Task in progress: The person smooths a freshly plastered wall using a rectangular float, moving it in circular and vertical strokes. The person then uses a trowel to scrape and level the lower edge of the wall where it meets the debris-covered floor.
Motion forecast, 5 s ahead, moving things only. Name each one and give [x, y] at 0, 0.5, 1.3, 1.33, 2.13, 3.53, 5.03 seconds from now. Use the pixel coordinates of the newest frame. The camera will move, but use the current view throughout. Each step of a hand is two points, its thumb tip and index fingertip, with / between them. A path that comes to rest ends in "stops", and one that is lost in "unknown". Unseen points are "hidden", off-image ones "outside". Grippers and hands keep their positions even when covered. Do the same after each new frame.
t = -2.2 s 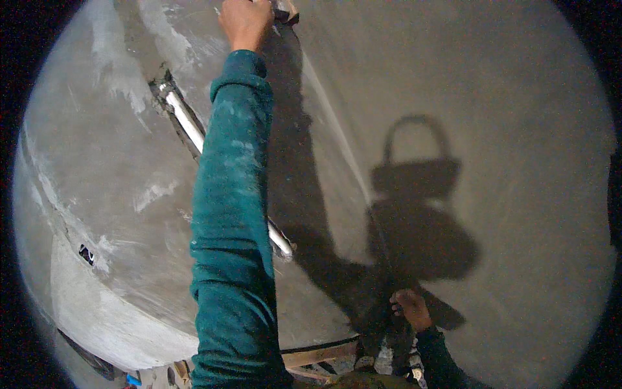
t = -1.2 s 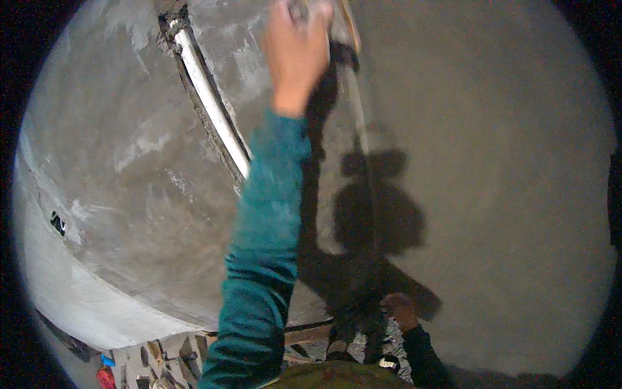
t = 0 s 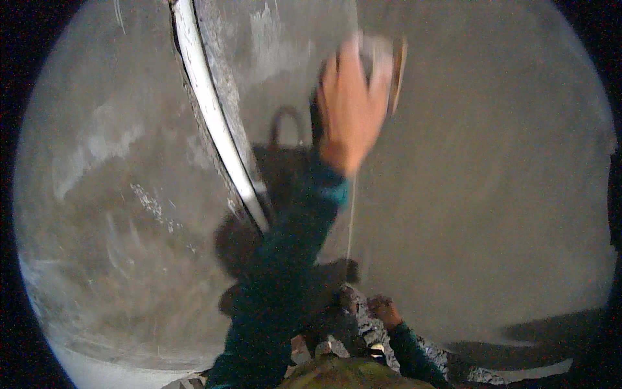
small wooden plastering float: [387, 70] [381, 182] [366, 269] [370, 267] [441, 210] outside [426, 14]
left hand: [378, 65]/[351, 40] [375, 55]/[347, 35] [364, 273]/[357, 258] [366, 272]/[360, 255] [365, 216]/[376, 206] [368, 244]/[379, 234] [357, 209]/[365, 194]
right hand: [379, 296]/[368, 299] [371, 309]/[366, 308] [377, 305]/[363, 306] [374, 298]/[359, 299] [439, 224]/[447, 194] [454, 7]/outside [443, 33]/[435, 2]

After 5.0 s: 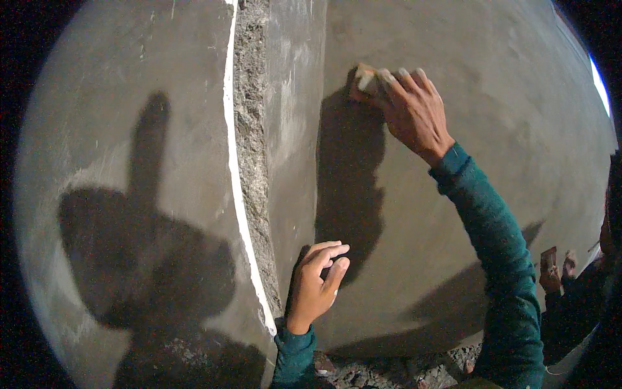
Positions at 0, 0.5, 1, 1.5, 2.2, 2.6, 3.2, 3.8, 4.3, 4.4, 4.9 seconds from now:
small wooden plastering float: [369, 85] [351, 84] [376, 55] [352, 85] [355, 40] [357, 16] [386, 106] [427, 188] [452, 207] [471, 228] [508, 193]
left hand: [348, 261]/[346, 247] [348, 257]/[347, 245] [349, 256]/[348, 244] [345, 259]/[342, 247] [347, 262]/[344, 249] [348, 263]/[344, 251] [341, 261]/[341, 250] [338, 262]/[336, 253] [326, 265]/[328, 254] [333, 265]/[335, 255] [324, 274]/[325, 263]
right hand: [382, 98]/[378, 74] [377, 98]/[369, 72] [387, 77]/[381, 53] [372, 96]/[366, 67] [378, 43]/[365, 25] [367, 31]/[359, 10] [408, 110]/[408, 91] [436, 205]/[443, 183] [459, 218]/[470, 210] [467, 234]/[479, 226] [500, 204]/[512, 201]

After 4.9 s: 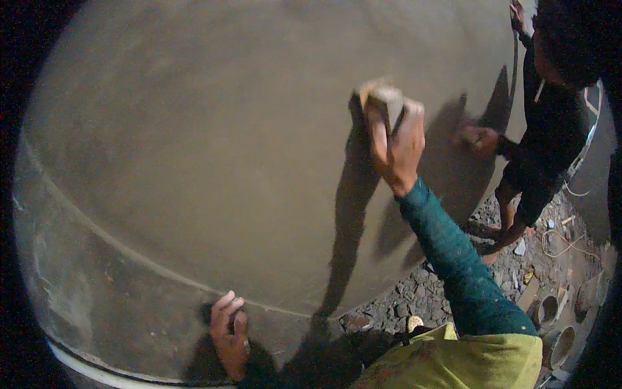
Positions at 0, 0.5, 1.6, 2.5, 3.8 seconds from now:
small wooden plastering float: [381, 100] [416, 56] [438, 81] [418, 121] [417, 201]
left hand: [243, 314]/[240, 303] [247, 320]/[246, 308] [234, 291]/[221, 276] [302, 292]/[293, 276] [320, 304]/[314, 292]
right hand: [379, 120]/[393, 105] [415, 72]/[429, 64] [428, 103]/[439, 94] [406, 140]/[416, 125] [416, 200]/[424, 194]

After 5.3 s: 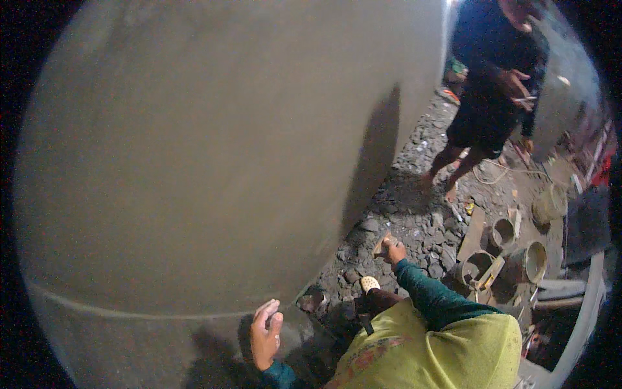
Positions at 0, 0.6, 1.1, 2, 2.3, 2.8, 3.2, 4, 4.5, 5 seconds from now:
small wooden plastering float: [383, 244] [393, 255] [418, 239] [440, 278] [434, 260] [439, 237] [446, 234] [402, 250] [344, 122] [322, 150]
left hand: [280, 315]/[277, 305] [312, 303]/[310, 294] [357, 262]/[353, 256] [381, 257]/[382, 247] [352, 221]/[352, 202] [319, 94]/[316, 59] [315, 97]/[308, 61] [340, 296]/[332, 283] [334, 264]/[325, 252] [329, 282]/[322, 275]
right hand: [383, 241]/[389, 240] [394, 251]/[397, 251] [423, 236]/[416, 245] [447, 273]/[442, 271] [439, 254]/[432, 253] [446, 234]/[441, 233] [451, 232]/[443, 233] [400, 257]/[403, 245] [343, 128]/[352, 119] [320, 163]/[331, 148]

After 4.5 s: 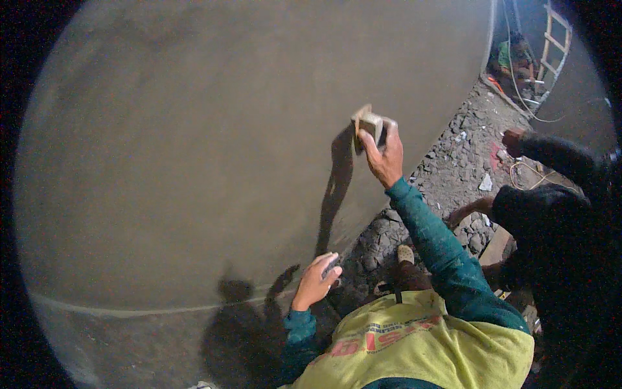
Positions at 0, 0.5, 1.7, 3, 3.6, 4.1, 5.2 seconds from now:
small wooden plastering float: [366, 126] [340, 154] [370, 172] [334, 81] [244, 42] [231, 127] [177, 9]
left hand: [340, 272]/[334, 257] [335, 286]/[330, 275] [317, 288]/[313, 278] [324, 275]/[321, 264] [302, 271]/[299, 255] [264, 252]/[258, 237] [259, 218]/[254, 207]
right hand: [364, 135]/[377, 123] [337, 169]/[351, 153] [376, 162]/[380, 166] [331, 73]/[340, 62] [253, 70]/[256, 55] [245, 122]/[243, 105] [182, 38]/[182, 13]

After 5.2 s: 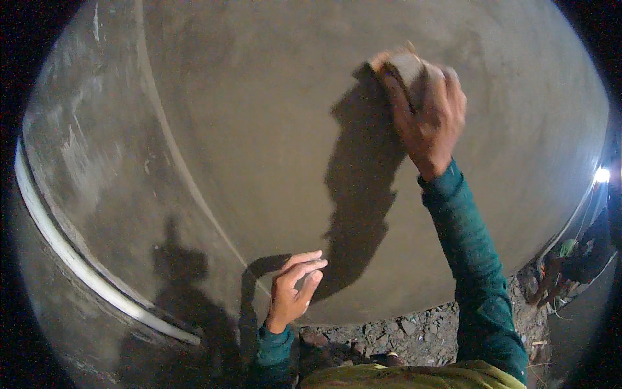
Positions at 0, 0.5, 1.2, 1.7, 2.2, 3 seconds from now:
small wooden plastering float: [399, 68] [477, 99] [559, 120] [580, 122] [582, 117] [583, 114]
left hand: [323, 277]/[325, 265] [473, 241]/[472, 231] [555, 188]/[553, 184] [576, 167]/[573, 165] [586, 144]/[584, 144] [585, 130]/[584, 130]
right hand: [385, 95]/[402, 77] [486, 120]/[497, 103] [558, 130]/[563, 122] [577, 128]/[580, 126] [581, 122]/[583, 120] [583, 114]/[583, 114]

